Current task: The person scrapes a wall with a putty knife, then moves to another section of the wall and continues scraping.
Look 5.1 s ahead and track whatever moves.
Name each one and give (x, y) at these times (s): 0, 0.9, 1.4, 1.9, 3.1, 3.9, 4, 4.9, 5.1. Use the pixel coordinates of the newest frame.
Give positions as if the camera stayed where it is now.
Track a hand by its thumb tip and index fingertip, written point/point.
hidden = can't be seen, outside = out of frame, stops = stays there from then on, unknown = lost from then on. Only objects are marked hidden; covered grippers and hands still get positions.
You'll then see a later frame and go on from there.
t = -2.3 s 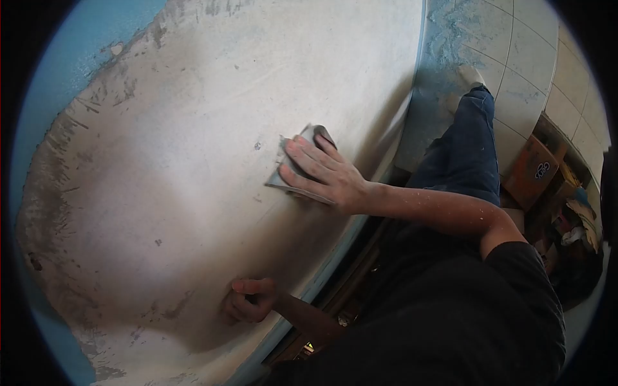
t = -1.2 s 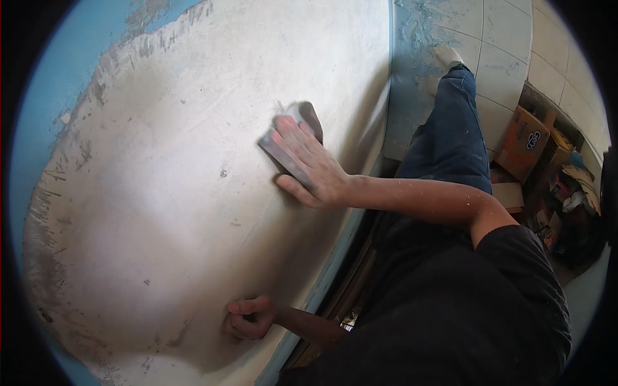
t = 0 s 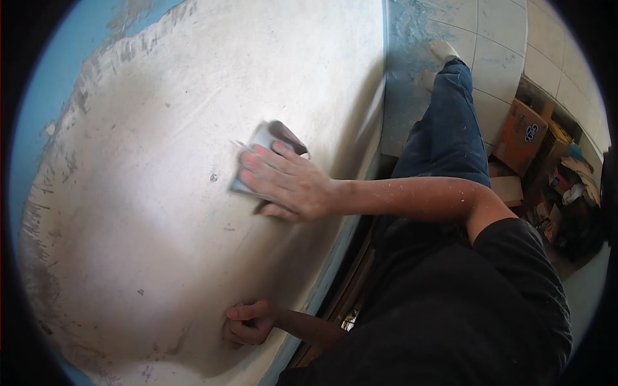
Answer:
folded gray sandpaper: (266, 160) (295, 119) (293, 84) (294, 64) (338, 64) (326, 85) (319, 102) (306, 112) (303, 116)
right hand: (262, 213)/(240, 168) (277, 153)/(276, 101) (272, 117)/(281, 62) (269, 101)/(283, 49) (322, 61)/(335, 60) (306, 85)/(325, 78) (305, 106)/(322, 87) (287, 121)/(308, 91) unknown

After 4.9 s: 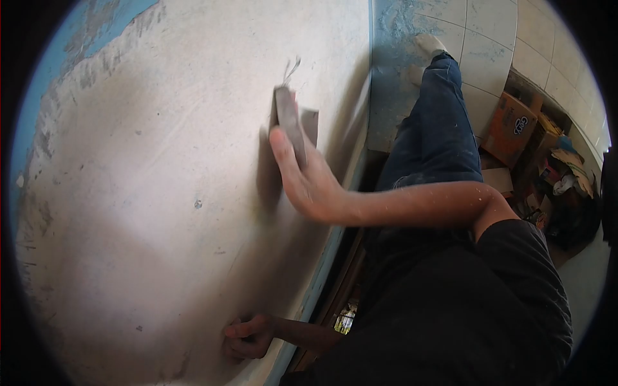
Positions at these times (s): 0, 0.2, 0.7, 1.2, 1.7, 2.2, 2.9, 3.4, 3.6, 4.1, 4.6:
folded gray sandpaper: (294, 122) (290, 127) (281, 143) (295, 112) (317, 82) (318, 95) (333, 75) (336, 70) (342, 43) (340, 45) (339, 48)
left hand: (223, 331)/(235, 323) (223, 332)/(236, 324) (222, 330)/(238, 322) (224, 331)/(236, 323) (224, 331)/(235, 322) (225, 328)/(237, 321) (303, 213)/(300, 219) (409, 115)/(398, 109) (424, 112)/(415, 103) (425, 112)/(420, 107) (425, 113)/(420, 108)

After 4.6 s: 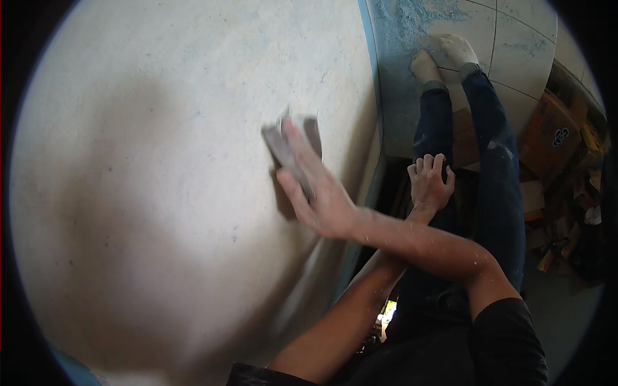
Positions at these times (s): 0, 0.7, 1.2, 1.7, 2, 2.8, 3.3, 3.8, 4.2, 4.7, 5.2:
folded gray sandpaper: (293, 147) (305, 169) (308, 129) (315, 116) (300, 128) (289, 165) (277, 90) (254, 123) (236, 104) (230, 143) (240, 156)
right hand: (282, 175)/(288, 127) (294, 195)/(299, 155) (295, 151)/(305, 114) (298, 139)/(306, 104) (285, 155)/(290, 111) (289, 194)/(272, 165) (258, 120)/(270, 69) (234, 170)/(240, 105) (216, 153)/(219, 87) (225, 196)/(211, 133) (234, 207)/(217, 146)

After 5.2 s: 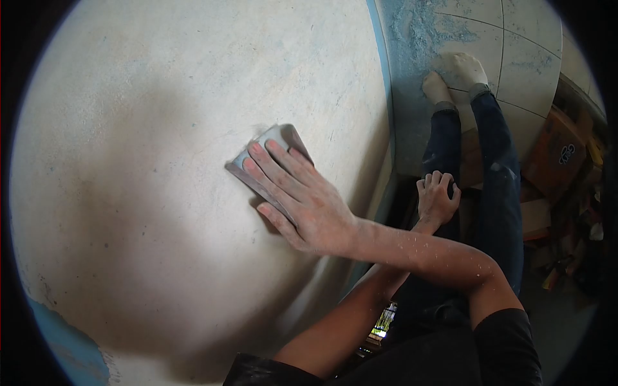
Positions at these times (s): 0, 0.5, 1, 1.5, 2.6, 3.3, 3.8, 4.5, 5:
folded gray sandpaper: (268, 162) (245, 122) (202, 133) (236, 154) (272, 49) (317, 52) (332, 46) (340, 77) (343, 41)
right hand: (259, 205)/(249, 152) (226, 171)/(219, 109) (190, 205)/(171, 138) (232, 210)/(218, 151) (243, 91)/(249, 35) (299, 66)/(312, 33) (314, 55)/(328, 37) (328, 86)/(336, 61) (341, 37)/(338, 21)

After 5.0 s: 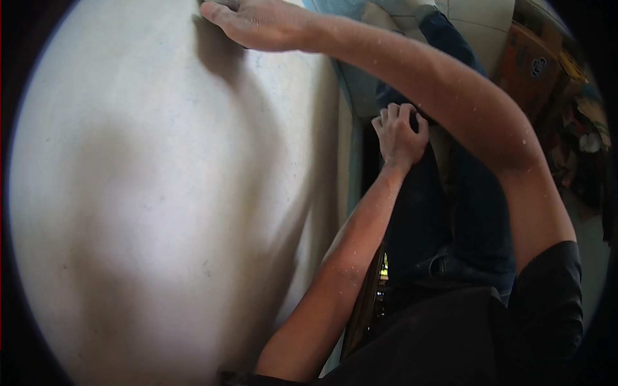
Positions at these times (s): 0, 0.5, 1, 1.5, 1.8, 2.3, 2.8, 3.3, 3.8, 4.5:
folded gray sandpaper: (220, 4) (237, 28) (237, 25) (222, 27) (223, 25) (453, 26) hidden hidden (570, 329) hidden
left hand: (420, 116)/(411, 107) (428, 120)/(410, 101) (416, 112)/(412, 109) (414, 113)/(409, 111) (416, 116)/(411, 113) (397, 136)/(392, 133) (395, 222)/(396, 218) (423, 247)/(423, 240) (473, 306)/(475, 298) (501, 347)/(505, 335)
right hand: (209, 1)/outside (232, 45)/(246, 28) (219, 45)/(234, 18) (198, 46)/(221, 18) (200, 44)/(222, 20) (444, 29)/(450, 36) unknown

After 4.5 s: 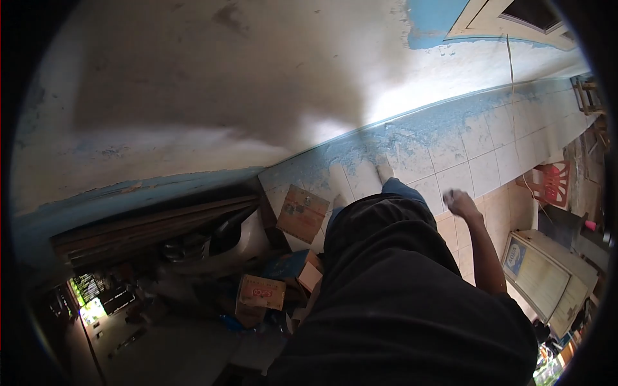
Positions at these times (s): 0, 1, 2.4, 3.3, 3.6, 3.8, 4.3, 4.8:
folded gray sandpaper: (448, 197) (291, 142) (215, 109) (171, 136) (174, 136) (186, 129) (161, 135) (141, 134)
left hand: (341, 312)/(342, 304) (298, 150)/(300, 152) (233, 95)/(200, 112) (193, 121)/(160, 138) (196, 120)/(163, 134) (209, 116)/(175, 129) (185, 116)/(151, 134) (163, 111)/(131, 131)
right hand: (446, 194)/(450, 198) (425, 67)/(418, 59) unknown

